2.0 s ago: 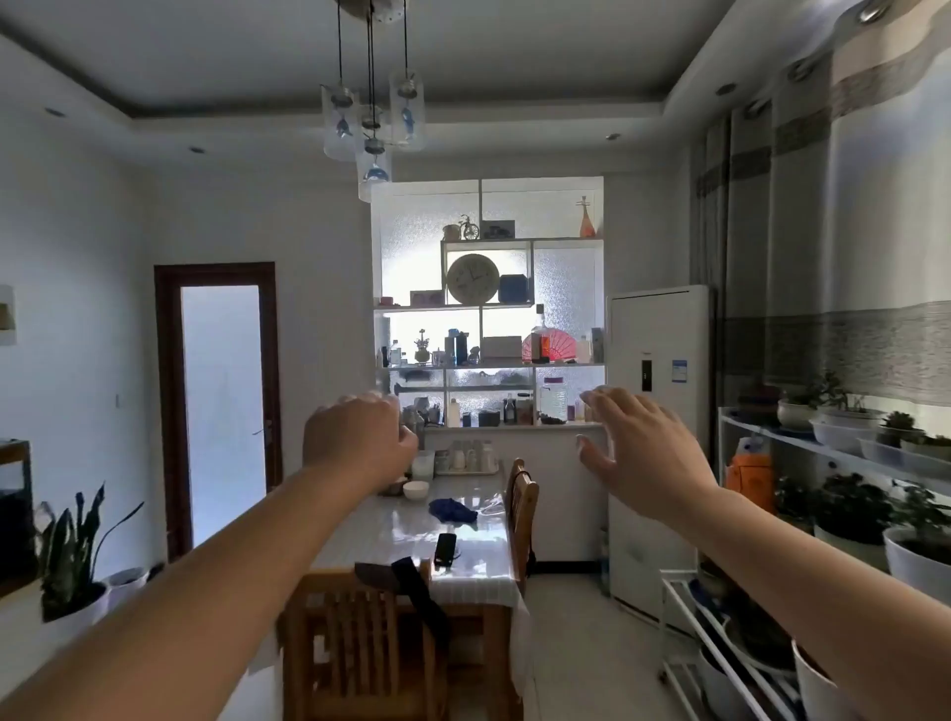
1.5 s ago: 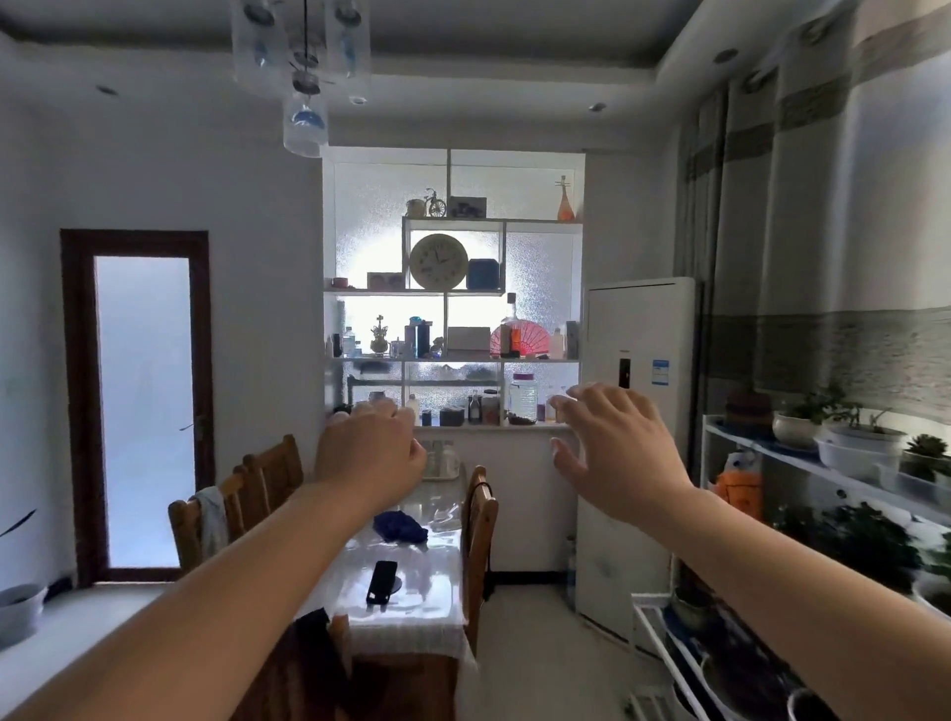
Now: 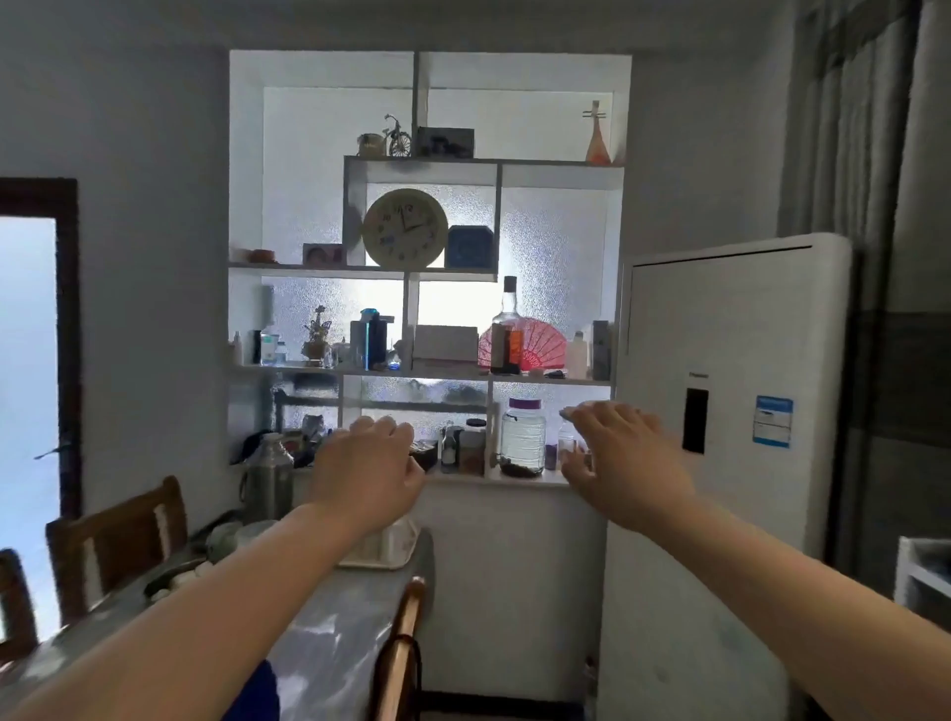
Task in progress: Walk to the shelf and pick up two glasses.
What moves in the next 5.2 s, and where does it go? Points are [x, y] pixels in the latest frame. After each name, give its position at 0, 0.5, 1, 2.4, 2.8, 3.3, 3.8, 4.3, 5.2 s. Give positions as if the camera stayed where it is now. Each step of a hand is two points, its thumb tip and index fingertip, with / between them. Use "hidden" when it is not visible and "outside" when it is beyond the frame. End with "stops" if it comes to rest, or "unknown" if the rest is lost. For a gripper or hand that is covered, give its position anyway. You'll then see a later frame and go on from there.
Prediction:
left hand: [412, 455]/[406, 441] [433, 414]/[426, 405] [435, 387]/[427, 380] [369, 368]/[362, 366] [342, 360]/[336, 359] [346, 353]/[339, 353] [345, 346]/[339, 345] [337, 350]/[328, 345] [331, 353]/[327, 354]
right hand: [563, 448]/[562, 408] [526, 411]/[526, 387] [503, 387]/[504, 372] [406, 367]/[401, 357] [375, 359]/[373, 348] [371, 353]/[372, 348] [367, 348]/[374, 354] [358, 348]/[369, 355] [358, 354]/[362, 356]

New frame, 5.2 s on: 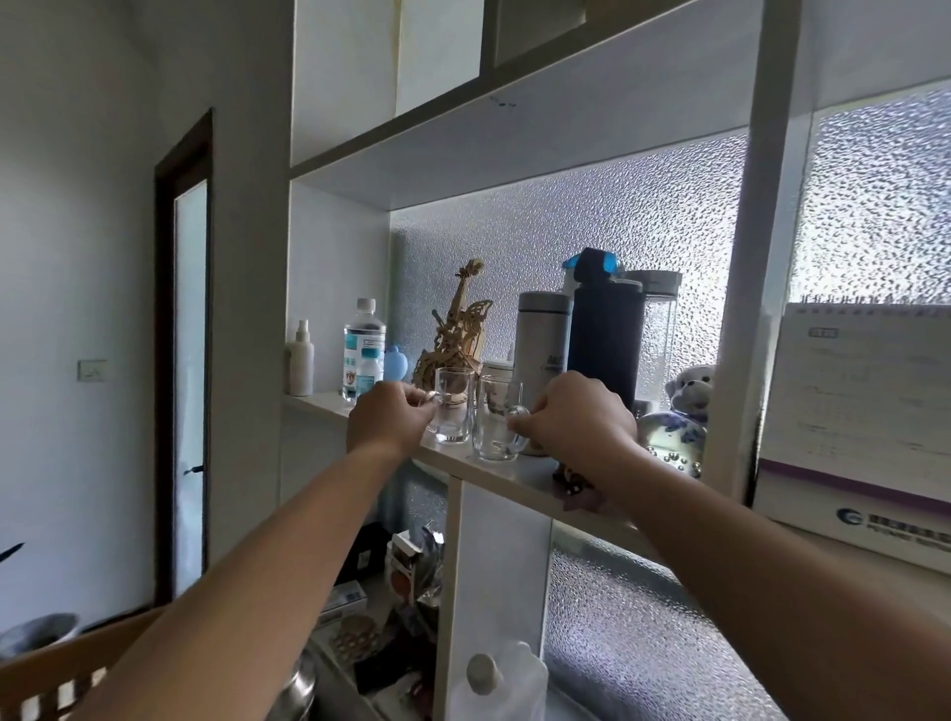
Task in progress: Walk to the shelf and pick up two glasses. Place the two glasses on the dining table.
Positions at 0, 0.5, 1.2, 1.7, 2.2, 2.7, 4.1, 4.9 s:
small clear glass mug: [450, 404] [444, 406] [368, 397] [98, 539] outside outside outside outside
small clear glass mug: [498, 418] [492, 417] [424, 379] [245, 507] outside outside outside outside
left hand: [436, 400]/[428, 402] [439, 407]/[428, 410] [364, 396]/[347, 409] [69, 539]/[52, 563] outside unknown
right hand: [510, 417]/[532, 424] [511, 408]/[530, 421] [447, 380]/[462, 403] [269, 511]/[277, 535] outside outside outside outside

